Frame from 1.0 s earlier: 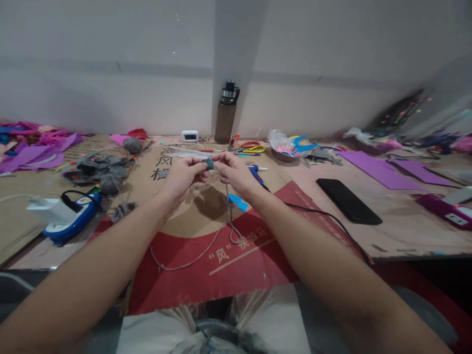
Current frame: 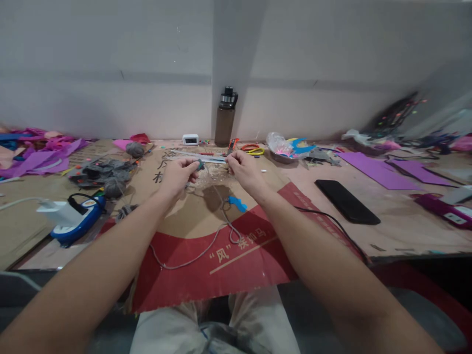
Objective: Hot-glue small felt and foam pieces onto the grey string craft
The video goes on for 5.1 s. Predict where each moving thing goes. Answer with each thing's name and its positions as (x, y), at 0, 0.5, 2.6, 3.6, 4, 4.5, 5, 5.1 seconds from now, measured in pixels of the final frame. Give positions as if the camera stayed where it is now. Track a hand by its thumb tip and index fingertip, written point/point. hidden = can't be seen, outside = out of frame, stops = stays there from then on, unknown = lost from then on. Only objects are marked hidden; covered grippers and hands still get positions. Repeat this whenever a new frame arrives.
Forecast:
blue hot glue gun: (248, 173) (245, 172) (245, 156) (223, 155) (222, 155) (218, 159) (244, 165) (246, 169)
right hand: (228, 158)/(227, 164) (250, 183)/(249, 182) (244, 170)/(244, 168) (221, 173)/(218, 160) (220, 173)/(218, 157) (221, 174)/(219, 165) (243, 173)/(246, 171) (248, 172)/(252, 170)

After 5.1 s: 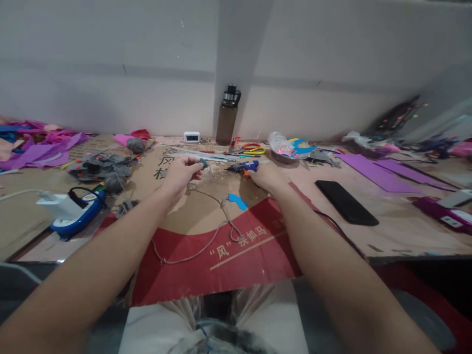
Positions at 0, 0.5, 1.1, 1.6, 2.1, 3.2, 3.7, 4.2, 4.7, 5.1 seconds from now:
small grey string craft with trailing yarn: (204, 164) (215, 168) (217, 164) (220, 172) (219, 173) (222, 167) stops
blue hot glue gun: (248, 167) (258, 172) stops
left hand: (205, 165)/(202, 164) (215, 168)/(212, 168) (221, 167)/(212, 167) (216, 163)/(217, 170) (221, 169)/(215, 174) (225, 172)/(223, 173) (229, 174)/(224, 177) (228, 173)/(225, 178) (226, 169)/(225, 175) (229, 172)/(226, 174)
right hand: (249, 170)/(254, 168) (217, 169)/(220, 166) (223, 162)/(224, 165) (225, 167)/(224, 170) (222, 169)/(221, 172) (223, 158)/(226, 178) stops

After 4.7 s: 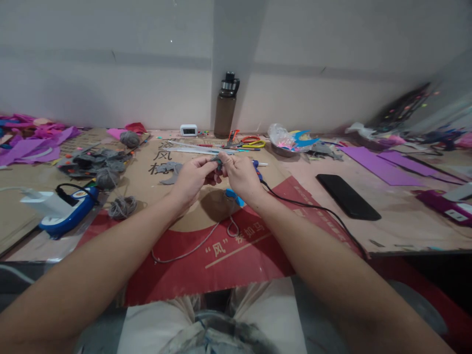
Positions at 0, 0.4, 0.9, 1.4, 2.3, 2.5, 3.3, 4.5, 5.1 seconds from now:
small grey string craft with trailing yarn: (218, 164) (217, 162) (214, 162) (211, 155) (201, 152) (201, 152) (191, 151) (191, 154) (194, 154)
blue hot glue gun: (256, 167) (256, 167) (256, 167) (256, 167) (256, 167) (256, 167) (256, 167) (231, 147) (228, 151)
left hand: (222, 164)/(220, 170) (224, 166)/(222, 169) (217, 168)/(219, 170) (217, 160)/(216, 161) (208, 155)/(207, 157) (208, 154)/(210, 154) (197, 152)/(197, 153) (194, 155)/(195, 155) (197, 155)/(199, 157)
right hand: (219, 150)/(225, 174) (217, 151)/(225, 174) (217, 151)/(222, 174) (217, 161)/(219, 162) (219, 159)/(220, 164) (217, 158)/(214, 170) unknown

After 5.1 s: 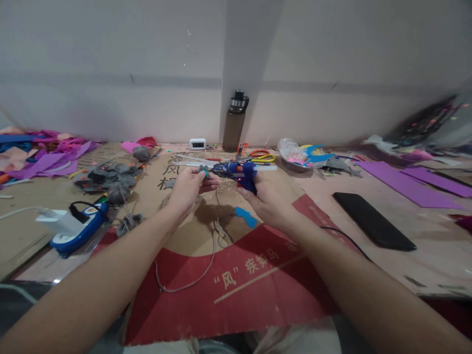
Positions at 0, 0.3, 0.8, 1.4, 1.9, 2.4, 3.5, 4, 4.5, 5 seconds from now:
small grey string craft with trailing yarn: (204, 171) (205, 171) (205, 172) (204, 171) (202, 171) (205, 173) (214, 176) (218, 177) (222, 178) (223, 180)
blue hot glue gun: (240, 171) (239, 171) (238, 171) (239, 172) (242, 171) hidden (271, 185) stops
left hand: (207, 172)/(209, 174) (208, 172)/(207, 173) (209, 172)/(207, 172) (208, 172)/(207, 172) (207, 172)/(208, 174) (209, 173)/(207, 174) (219, 178)/(209, 174) (225, 180)/(225, 176) (227, 180)/(226, 179) (227, 181)/(227, 180)

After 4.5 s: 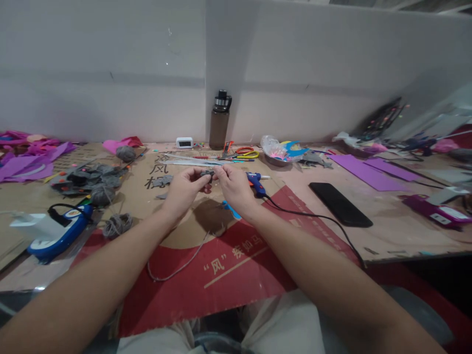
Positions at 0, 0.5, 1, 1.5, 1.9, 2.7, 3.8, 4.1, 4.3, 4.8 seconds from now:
left hand: (212, 176)/(212, 175) (213, 177)/(213, 176) (215, 177)/(215, 178) (206, 176)/(204, 176) (210, 175)/(208, 176) (207, 174)/(205, 176) (212, 176)/(210, 176) (203, 171)/(200, 172) (201, 171)/(198, 172) (210, 176)/(208, 177)
right hand: (216, 165)/(215, 179) (217, 165)/(217, 179) (216, 165)/(217, 181) (211, 172)/(213, 184) (211, 175)/(213, 184) (210, 176)/(211, 184) (214, 173)/(214, 174) (221, 171)/(217, 175) (225, 171)/(226, 178) (208, 178)/(211, 181)

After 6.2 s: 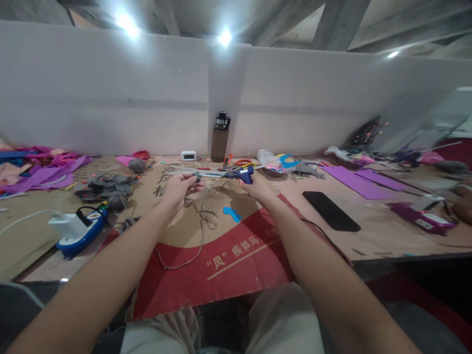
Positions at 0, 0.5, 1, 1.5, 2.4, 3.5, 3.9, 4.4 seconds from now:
small grey string craft with trailing yarn: (198, 176) (197, 178) (199, 179) (198, 178) (198, 179) (198, 179) (207, 180) (211, 184)
blue hot glue gun: (243, 173) (224, 171) (222, 174) (222, 174) (222, 174) (246, 179) (252, 186) (252, 186)
left hand: (198, 177)/(197, 177) (198, 178)/(197, 181) (200, 180)/(197, 181) (200, 179)/(197, 180) (200, 180)/(197, 181) (200, 180)/(195, 181) (209, 183)/(203, 183) (215, 186)/(211, 184)
right hand: (242, 186)/(242, 182) (224, 185)/(223, 177) (223, 187)/(222, 177) (223, 188)/(223, 180) (223, 188)/(222, 180) (243, 186)/(246, 185) (217, 182)/(224, 177) (216, 184)/(217, 186)

